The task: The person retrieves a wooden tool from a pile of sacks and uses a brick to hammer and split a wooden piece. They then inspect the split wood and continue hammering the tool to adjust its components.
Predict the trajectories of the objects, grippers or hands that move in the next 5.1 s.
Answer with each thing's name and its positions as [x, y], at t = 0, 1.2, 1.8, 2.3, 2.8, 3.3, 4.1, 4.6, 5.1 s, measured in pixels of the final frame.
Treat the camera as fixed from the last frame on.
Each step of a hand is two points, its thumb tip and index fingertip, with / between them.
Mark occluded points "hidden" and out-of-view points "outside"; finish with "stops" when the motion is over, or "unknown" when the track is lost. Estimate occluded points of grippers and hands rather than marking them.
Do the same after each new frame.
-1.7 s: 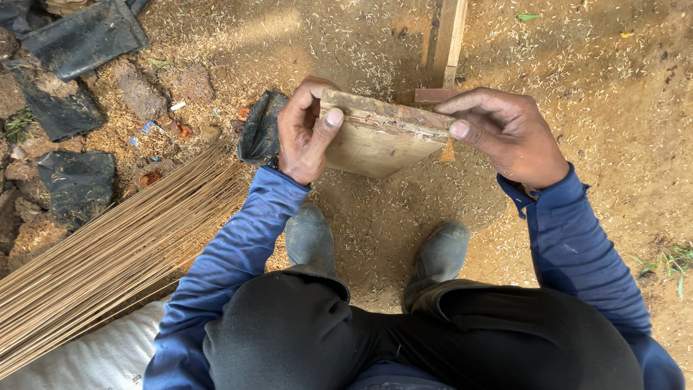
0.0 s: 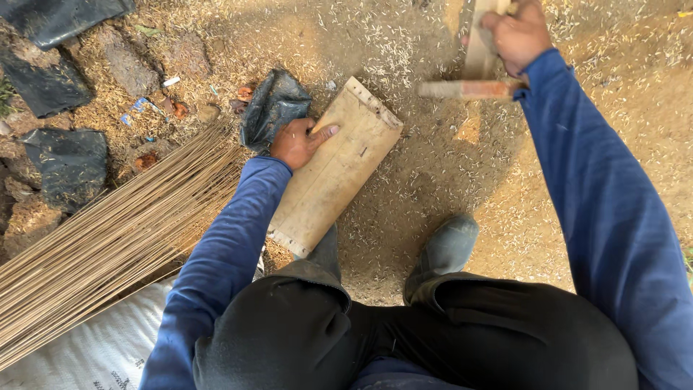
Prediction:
pale wooden plank: [336, 166] [349, 168] [346, 174] [350, 172] [350, 150] [345, 112] [345, 93] [339, 92] [339, 92]
wooden post with square end boards: [483, 43] [496, 153] [461, 158] [472, 154] [543, 146] [551, 134] [538, 127] [525, 118] [511, 120]
left hand: [353, 120]/[324, 131] [346, 127]/[327, 138] [349, 128]/[329, 135] [348, 125]/[326, 129] [325, 122]/[310, 128] [292, 109]/[280, 111] [289, 109]/[285, 98] [291, 101]/[294, 101] [293, 104]/[295, 105]
right hand: [461, 6]/outside [480, 177]/[490, 154] [475, 192]/[482, 179] [487, 187]/[493, 169] [526, 172]/[539, 156] [530, 160]/[555, 139] [519, 157]/[548, 138] [508, 152]/[543, 135] [498, 156]/[530, 140]

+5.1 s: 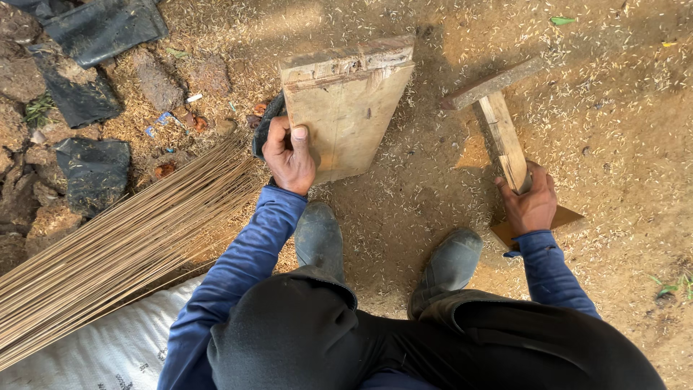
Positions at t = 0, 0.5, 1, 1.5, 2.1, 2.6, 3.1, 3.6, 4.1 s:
pale wooden plank: [343, 113] [366, 99] [372, 95] [388, 98] [430, 118] [433, 95] [410, 106] [418, 115] [423, 116]
wooden post with square end boards: [506, 143] [505, 144] [504, 143] [503, 142] [515, 157] stops
left hand: [301, 122]/[302, 124] [355, 133]/[337, 116] [368, 120]/[349, 96] [382, 137]/[366, 116] [396, 181]/[389, 157] [407, 181]/[400, 152] [414, 172]/[379, 88] [426, 181]/[392, 94] [430, 184]/[399, 97]
right hand: [495, 178]/[525, 162] [499, 177]/[525, 163] [501, 177]/[524, 164] [500, 177]/[524, 164] [423, 170]/[458, 112] [427, 165]/[457, 116] [412, 172]/[438, 119] [416, 183]/[440, 129] [418, 186]/[443, 136]

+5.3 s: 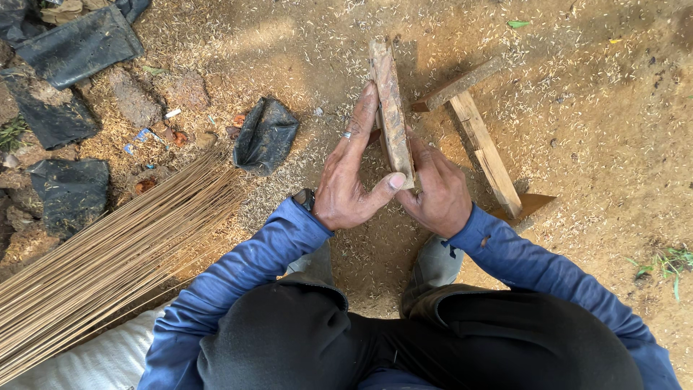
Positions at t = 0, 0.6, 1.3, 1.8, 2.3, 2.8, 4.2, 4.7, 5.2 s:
pale wooden plank: [391, 113] [392, 113] [390, 112] [390, 112] [375, 118] [361, 112] [301, 120] stops
wooden post with square end boards: [485, 152] [485, 152] [485, 152] [485, 152] [485, 152] [482, 147] [495, 161] [445, 182] [437, 201]
left hand: [402, 179]/[366, 95] [402, 179]/[366, 96] [401, 179]/[365, 96] [402, 176]/[363, 90] [409, 181]/[349, 104] [368, 162]/[338, 110] [279, 149]/[296, 165] [398, 109]/[398, 137] [405, 134]/[402, 141]
right hand: [395, 183]/[413, 131] [397, 183]/[413, 130] [396, 184]/[411, 128] [394, 181]/[409, 123] [377, 190]/[395, 136] [458, 156]/[488, 127] [501, 174]/[497, 169] [452, 191]/[453, 175] [441, 211]/[438, 204]

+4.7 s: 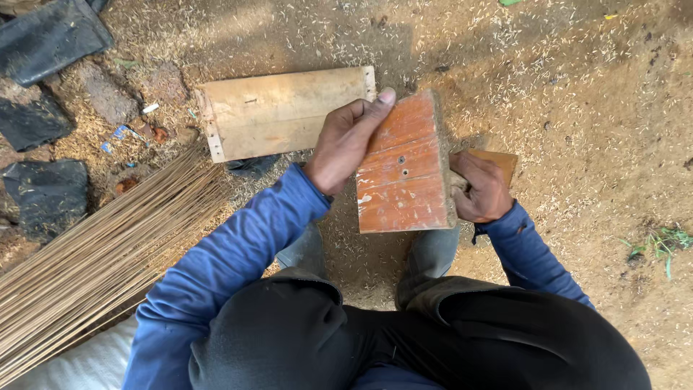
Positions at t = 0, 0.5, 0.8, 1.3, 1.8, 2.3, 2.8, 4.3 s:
wooden post with square end boards: [439, 173] [430, 194] [417, 202] [408, 210] [401, 207] [384, 225] [383, 232] [385, 236]
left hand: [386, 97]/[387, 127] [395, 124]/[392, 131] [396, 121]/[363, 149] [371, 125]/[364, 149] [347, 136]/[352, 152] [329, 159]/[319, 186] [307, 171]/[315, 191] [290, 174]/[305, 197]
right hand: [446, 181]/[447, 165] [436, 203]/[432, 196] [426, 210]/[415, 187] [415, 222]/[409, 194] [404, 229]/[399, 192] [395, 245]/[388, 204] [388, 255]/[395, 221] [378, 262]/[388, 229]

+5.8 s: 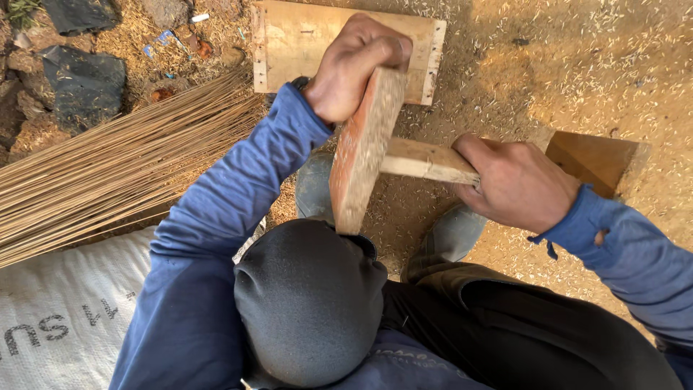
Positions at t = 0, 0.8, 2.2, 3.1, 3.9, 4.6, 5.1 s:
wooden post with square end boards: [466, 168] [583, 229] [602, 237] [555, 257] [588, 241] [593, 211] [603, 203]
left hand: [397, 41]/[400, 59] [412, 97]/[405, 103] [447, 157]/[444, 149] [440, 171]/[437, 163] [481, 181]/[466, 166] [485, 176]/[461, 157] [484, 179]/[461, 160]
right hand: [456, 183]/[466, 158] [523, 209]/[554, 213] [544, 211]/[558, 187] [516, 224]/[536, 207] [508, 170]/[549, 188] [500, 143]/[551, 160] [497, 103]/[564, 116]

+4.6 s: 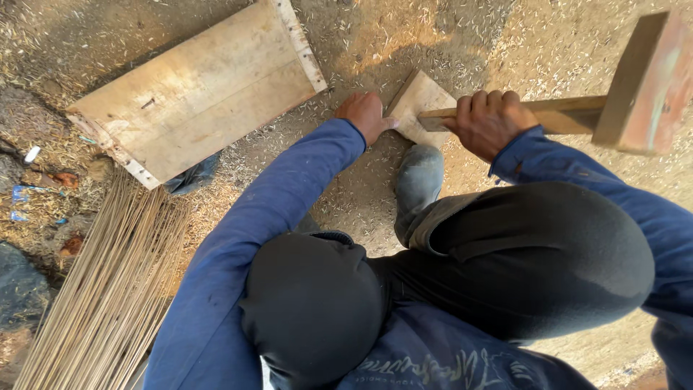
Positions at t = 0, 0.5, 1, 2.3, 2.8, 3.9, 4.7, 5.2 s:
wooden post with square end boards: [525, 116] [529, 114] [524, 135] [544, 72] [540, 74] [548, 128] [529, 159] [526, 161]
left hand: [413, 120]/[381, 111] [414, 123]/[383, 112] [412, 123]/[385, 109] [407, 126]/[380, 123] [407, 127]/[377, 127] [414, 117]/[388, 110] [416, 117]/[392, 105] [415, 118]/[395, 106]
right hand: [402, 105]/[461, 94] [368, 99]/[442, 75] [337, 103]/[426, 89] [419, 102]/[469, 66] [427, 108]/[472, 74] [414, 143]/[471, 92] [390, 157]/[455, 120] [505, 190]/[504, 137]

